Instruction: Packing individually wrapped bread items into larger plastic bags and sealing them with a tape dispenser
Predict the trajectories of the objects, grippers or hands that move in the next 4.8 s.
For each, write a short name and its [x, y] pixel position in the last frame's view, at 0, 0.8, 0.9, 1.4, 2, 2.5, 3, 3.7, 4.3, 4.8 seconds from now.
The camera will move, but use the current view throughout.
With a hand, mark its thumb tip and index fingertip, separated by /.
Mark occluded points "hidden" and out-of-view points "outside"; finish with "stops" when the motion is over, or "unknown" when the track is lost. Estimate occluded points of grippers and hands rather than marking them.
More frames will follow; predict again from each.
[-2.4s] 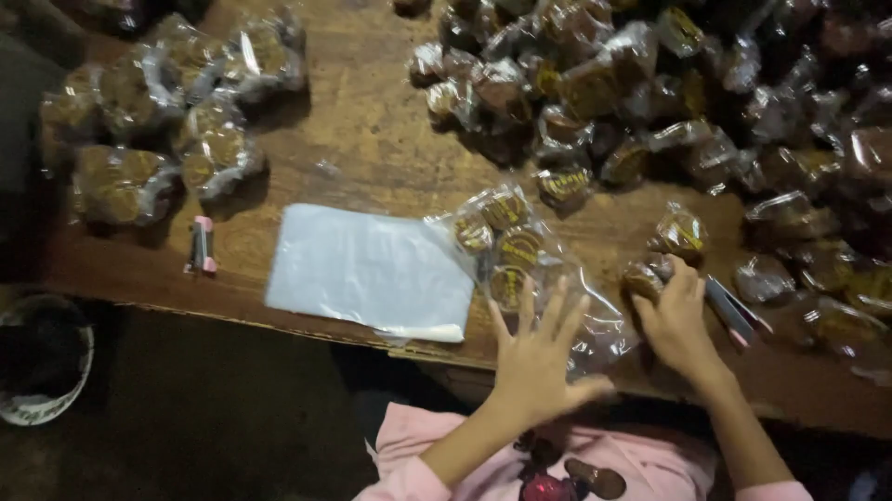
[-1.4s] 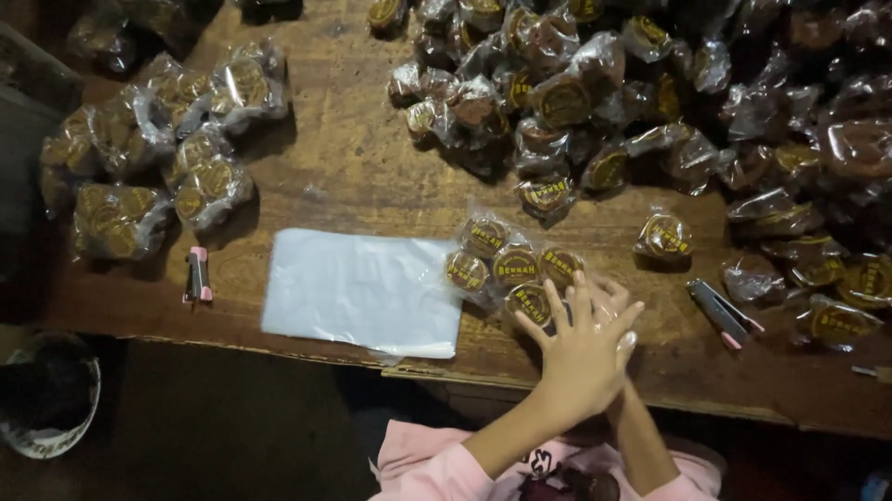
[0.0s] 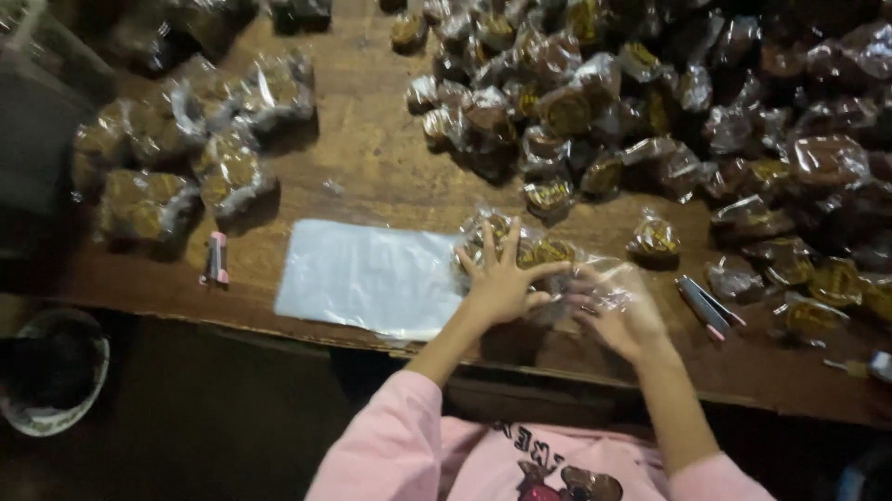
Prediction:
clear plastic bag of breads: [546, 271] [556, 273] [552, 278] [567, 327] [570, 315] [557, 314] [552, 306] [565, 324] [541, 302] [138, 71]
pink and metal stapler: [708, 308] [708, 308] [708, 308] [708, 308] [708, 308] [708, 308] [693, 289] [594, 212] [609, 229] [652, 279]
left hand: [553, 299]/[562, 265] [551, 233]/[553, 224] [556, 248]/[556, 254] [578, 328]/[572, 286] [571, 296]/[572, 272] [564, 244]/[551, 246] [549, 250]/[538, 257] [561, 261]/[551, 248] [534, 288]/[514, 277] [452, 90]/[422, 79]
right hand: [630, 259]/[580, 266] [566, 290]/[600, 223] [558, 283]/[561, 244] [571, 310]/[569, 297] [594, 273]/[586, 303] [564, 265]/[565, 294] [691, 307]/[708, 300] [581, 196]/[577, 241] [594, 240]/[610, 242] [581, 158]/[603, 138]

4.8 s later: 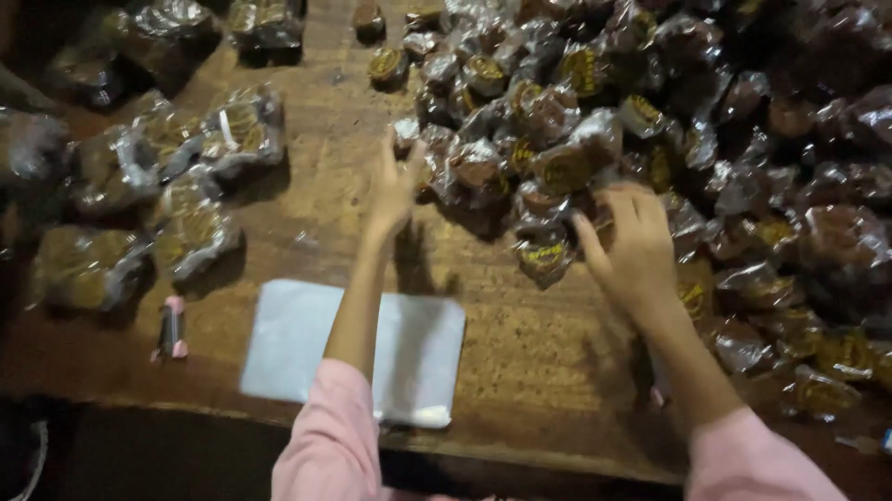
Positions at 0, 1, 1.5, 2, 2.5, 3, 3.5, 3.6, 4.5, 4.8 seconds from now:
clear plastic bag: hidden hidden [356, 342] [352, 344] [399, 316] [460, 296] [486, 338] [475, 339] [509, 326] [501, 352]
bunch of wrapped breads: [578, 195] [601, 311] [588, 337] stops
wrapped round bread: hidden [592, 396] [572, 380] [574, 375] [493, 391] hidden hidden hidden hidden hidden
wrapped round bread: hidden [543, 391] [543, 391] [543, 391] [543, 391] [572, 391] [526, 426] [513, 438] [506, 409] hidden
left hand: [428, 143]/[394, 125] [476, 297]/[461, 283] [449, 356]/[418, 341] [414, 335]/[412, 342] [469, 333]/[447, 341] [497, 341]/[479, 346] [504, 395]/[504, 388] [506, 397]/[508, 390] [515, 410]/[529, 406] [523, 404]/[511, 361]
right hand: [575, 218]/[598, 196] [603, 322]/[614, 293] [565, 379]/[567, 365] [567, 383]/[584, 364] [502, 419]/[497, 375] [571, 371]/[588, 323] [535, 367]/[528, 346] [513, 392]/[510, 359] [503, 361]/[516, 340] [536, 400]/[519, 395]

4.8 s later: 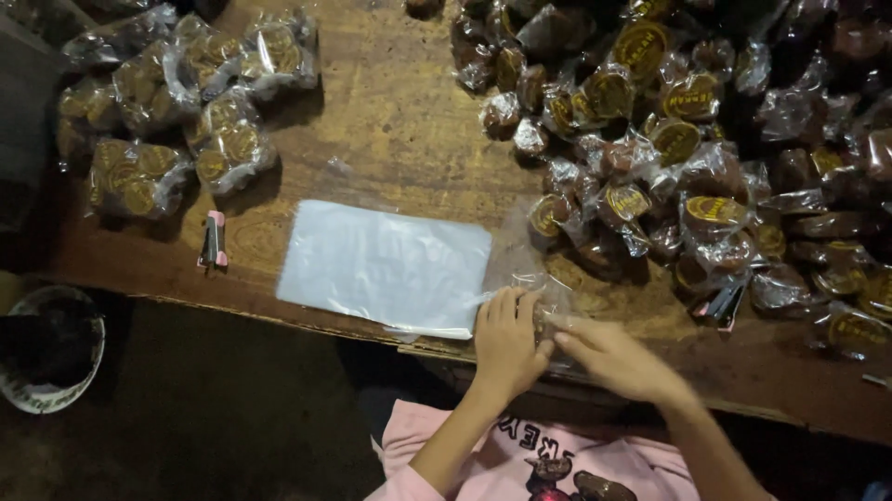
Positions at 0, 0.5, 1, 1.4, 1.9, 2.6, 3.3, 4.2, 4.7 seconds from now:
clear plastic bag: [530, 285] [534, 286] [535, 273] [527, 270] [531, 274] [534, 274] [545, 279] [552, 278] [543, 268]
wrapped round bread: [624, 202] [624, 202] [619, 211] [596, 291] [584, 301] [558, 288] hidden [557, 265] [552, 266]
left hand: [544, 342]/[537, 297] [558, 334]/[546, 282] [552, 327]/[552, 286] [562, 324]/[569, 282] [566, 311]/[579, 280] [548, 303]/[544, 301] [564, 285]/[569, 249] [556, 281]/[556, 248] [605, 330]/[579, 282]
right hand: [560, 333]/[542, 330] [566, 268]/[575, 252] [626, 287]/[616, 249] [594, 320]/[592, 271] [570, 307]/[587, 275] [590, 331]/[587, 328] [555, 324]/[568, 265] [569, 328]/[557, 314] [599, 260]/[636, 242]

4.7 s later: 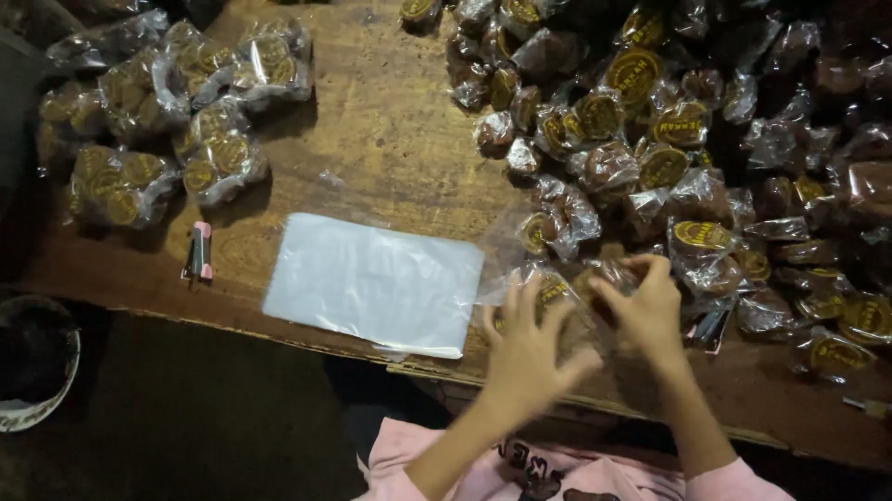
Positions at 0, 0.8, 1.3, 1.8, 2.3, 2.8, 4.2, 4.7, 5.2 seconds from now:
clear plastic bag: [541, 292] [542, 289] [519, 295] [540, 296] [531, 290] [536, 286] [568, 320] [556, 291] [535, 287]
wrapped round bread: hidden hidden hidden hidden [512, 293] [509, 289] [505, 282] [497, 262] [488, 243]
wrapped round bread: [549, 291] [554, 290] [554, 282] [555, 275] [555, 278] [552, 271] hidden hidden [527, 228]
small wrapped round bread: [537, 232] [599, 244] [499, 204] [499, 231] stops
wrapped round bread: [608, 278] hidden hidden [646, 331] [569, 347] [557, 324] hidden hidden [533, 270]
wrapped round bread: [702, 237] [702, 237] [702, 237] [702, 237] [702, 237] [702, 237] [702, 237] [683, 238] [629, 291]
left hand: [600, 356]/[574, 305] [549, 349]/[569, 309] [555, 350]/[551, 333] [548, 326]/[571, 291] [537, 342]/[538, 332] [541, 355]/[520, 350] [568, 313]/[570, 271] [523, 286]/[549, 237] [577, 329]/[560, 333]
right hand: [595, 282]/[631, 265] [589, 236]/[601, 234] [477, 210]/[515, 194] [628, 342]/[662, 306] [580, 312]/[572, 303] [549, 360]/[542, 317] [546, 366]/[578, 286] [664, 245]/[704, 237] [605, 302]/[650, 259]

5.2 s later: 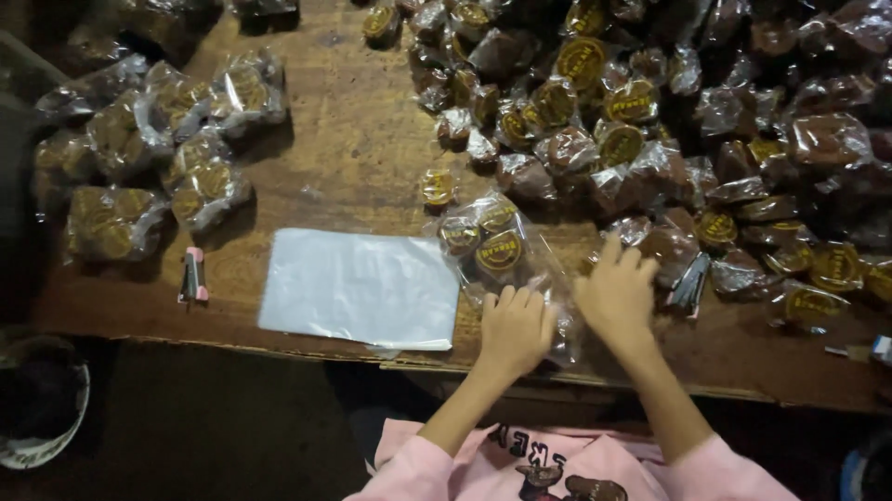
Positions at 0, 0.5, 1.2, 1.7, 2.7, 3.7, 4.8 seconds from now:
clear plastic bag: [509, 271] [512, 280] [516, 281] [528, 291] [529, 293] [525, 276] [544, 281]
wrapped round bread: [460, 234] [455, 231] [460, 235] hidden hidden [464, 257] hidden
wrapped round bread: [599, 264] [576, 354] [513, 309] [518, 306] [508, 304] [518, 297] hidden
wrapped round bread: [672, 248] [672, 248] [672, 248] [672, 248] [616, 250] [595, 314] [557, 266]
left hand: [552, 306]/[538, 312] [544, 347]/[553, 339] [530, 367]/[518, 370] [509, 285]/[514, 253] [512, 288]/[516, 253] [611, 332]/[622, 286] [552, 290]/[568, 256]
right hand: [579, 278]/[617, 232] [568, 344]/[565, 307] [527, 343]/[505, 307] [513, 331]/[521, 286] [604, 244]/[654, 216] [604, 316]/[598, 304] [579, 294]/[586, 269]

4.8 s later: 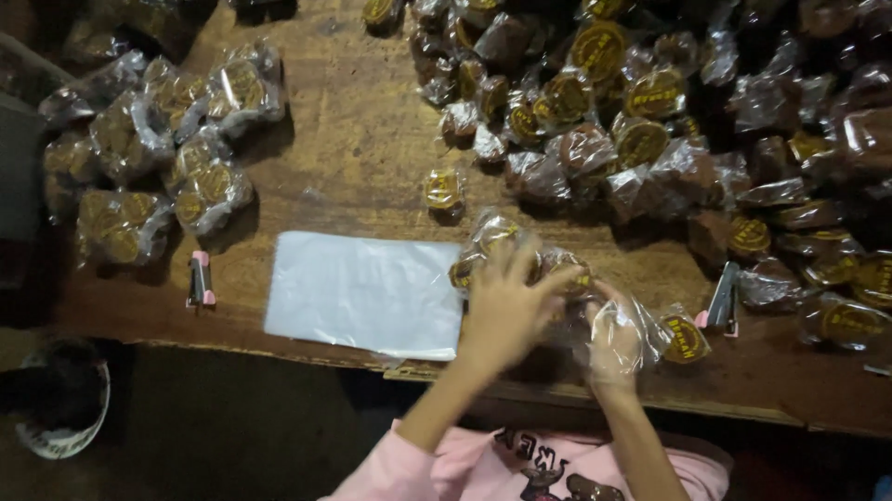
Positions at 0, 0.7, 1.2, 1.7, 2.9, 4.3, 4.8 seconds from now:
pink and metal stapler: [721, 299] [721, 299] [721, 299] [721, 299] [721, 299] [587, 241] [598, 251]
clear plastic bag: [551, 292] [535, 304] [555, 317] [542, 367] [577, 342] [551, 344] [568, 346]
left hand: [558, 305]/[575, 270] [542, 325]/[589, 229] [550, 280]/[557, 276] [576, 291]/[568, 293] [575, 292]/[564, 292] [559, 289]/[537, 268] [585, 319]/[531, 271]
right hand: [588, 303]/[596, 277] [562, 320]/[545, 300] [562, 333]/[609, 255] [563, 385]/[542, 361] [581, 302]/[587, 319] [570, 226]/[578, 261] [627, 207]/[583, 256]

